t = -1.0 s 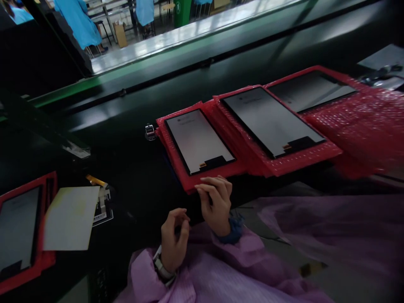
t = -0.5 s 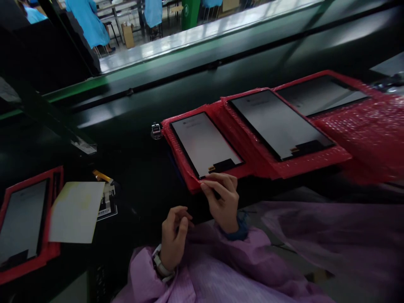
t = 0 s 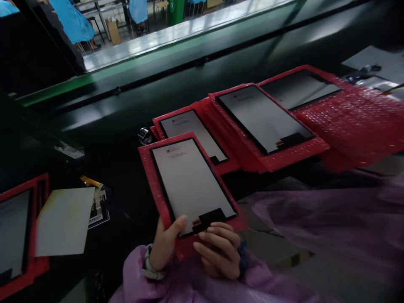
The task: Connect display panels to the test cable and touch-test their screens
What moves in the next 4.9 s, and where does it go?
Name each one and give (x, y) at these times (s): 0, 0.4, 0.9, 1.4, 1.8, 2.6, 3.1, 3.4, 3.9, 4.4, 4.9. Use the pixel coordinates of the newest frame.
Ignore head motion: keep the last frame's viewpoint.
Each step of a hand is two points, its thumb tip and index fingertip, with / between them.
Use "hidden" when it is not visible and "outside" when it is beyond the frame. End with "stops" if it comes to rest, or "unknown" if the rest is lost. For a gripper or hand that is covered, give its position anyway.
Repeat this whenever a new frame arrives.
tablet display panel: (191, 185) (150, 192) (149, 180) (152, 179) (153, 179) (143, 181) (138, 183) stops
red bubble-wrap sleeve: (191, 191) (150, 198) (149, 187) (152, 186) (152, 186) (141, 187) stops
black and orange ribbon test cable: (110, 196) (110, 196) (110, 196) (110, 196) (110, 196) (101, 199) (106, 214) (97, 211) (101, 209) stops
left hand: (182, 215)/(177, 209) (138, 219)/(135, 219) (114, 221)/(119, 204) (120, 218)/(127, 212) (125, 253)/(126, 226) (94, 208)/(100, 208) (98, 193)/(105, 190) (83, 191)/(91, 188) (96, 190)/(103, 188) stops
right hand: (203, 254)/(192, 250) (184, 208)/(181, 192) (179, 195)/(180, 184) (186, 194)/(188, 186) (186, 194)/(188, 186) (168, 201)/(168, 185) (156, 208)/(152, 198) (125, 254)/(112, 234) (123, 238)/(117, 231) (121, 229)/(121, 226) (123, 228)/(119, 227)

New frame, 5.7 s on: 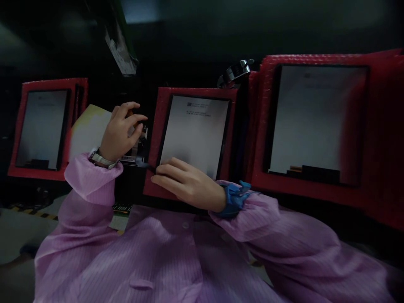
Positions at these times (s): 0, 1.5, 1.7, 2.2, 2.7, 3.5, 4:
black and orange ribbon test cable: (143, 158) (143, 158) (141, 159) (143, 159) (145, 159) (146, 166) (146, 161)
left hand: (143, 124)/(147, 120) (142, 135)/(142, 135) (141, 135)/(142, 135) (142, 135)/(142, 137) (148, 142)/(147, 143) (145, 142)/(146, 145) (146, 139)/(148, 140)
right hand: (162, 182)/(153, 180) (156, 173)/(151, 163) (156, 174)/(155, 162) (156, 183)/(147, 175) (150, 190)/(138, 188) (162, 157)/(155, 155) (156, 149)/(152, 143)

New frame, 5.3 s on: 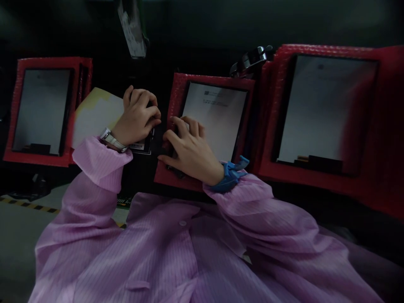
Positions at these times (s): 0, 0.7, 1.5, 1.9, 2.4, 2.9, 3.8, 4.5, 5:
black and orange ribbon test cable: (160, 143) (172, 118) (176, 110) (171, 111) (166, 115) (174, 114) (185, 124) stops
left hand: (165, 120)/(156, 119) (161, 116)/(167, 94) (188, 156)/(186, 152) (187, 159)/(181, 157) (182, 180)/(191, 160) (181, 177)/(181, 166) (181, 182)/(185, 175) (183, 181)/(186, 177) (184, 182)/(188, 176)
right hand: (161, 156)/(165, 139) (178, 135)/(179, 136) (178, 124)/(184, 125) (178, 135)/(170, 129) (170, 134)/(175, 133) (172, 137)/(179, 136) (185, 156)/(192, 157) stops

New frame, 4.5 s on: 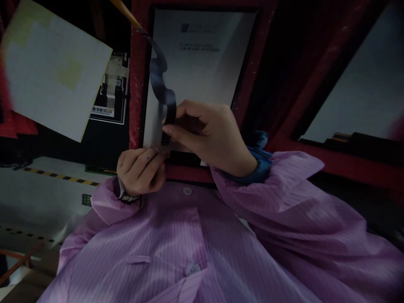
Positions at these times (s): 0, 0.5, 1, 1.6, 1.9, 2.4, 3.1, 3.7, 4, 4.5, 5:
black and orange ribbon test cable: (158, 76) (157, 76) (156, 90) (154, 97) (153, 98) (155, 96) (154, 94) stops
left hand: (160, 161)/(165, 156) (162, 161)/(167, 155) (155, 168)/(165, 163) (156, 168)/(167, 163) (157, 169)/(163, 162) (159, 173)/(166, 161) (159, 178)/(164, 165) (162, 169)/(167, 154) (160, 170)/(163, 157) (115, 138)/(116, 120) (117, 126)/(115, 95)
right hand: (162, 130)/(169, 133) (163, 130)/(171, 133) (166, 138)/(177, 142) (167, 139)/(178, 145) (167, 140)/(177, 146) (167, 143)/(176, 145) (169, 142)/(179, 144) (168, 143)/(176, 142) (177, 126)/(175, 108) (209, 170)/(213, 154) (212, 168)/(214, 154)

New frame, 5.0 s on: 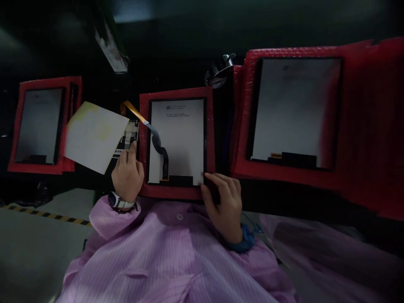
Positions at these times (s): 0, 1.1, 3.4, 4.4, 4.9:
tablet display panel: (177, 142) (177, 142) (177, 142) (160, 138) (137, 133)
black and orange ribbon test cable: (156, 141) (156, 141) (156, 141) (136, 156) (128, 152)
left hand: (134, 161)/(134, 142) (112, 162)/(90, 143) (130, 170)/(131, 158) (135, 165)/(140, 158) unknown
right hand: (205, 186)/(203, 175) (196, 189)/(201, 172) unknown

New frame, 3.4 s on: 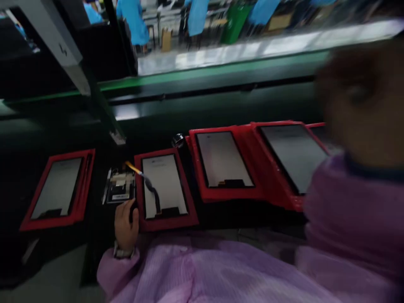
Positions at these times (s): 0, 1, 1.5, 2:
tablet display panel: (163, 185) (155, 182) (141, 181) (139, 183)
black and orange ribbon test cable: (149, 184) (139, 197) (134, 193) (129, 189)

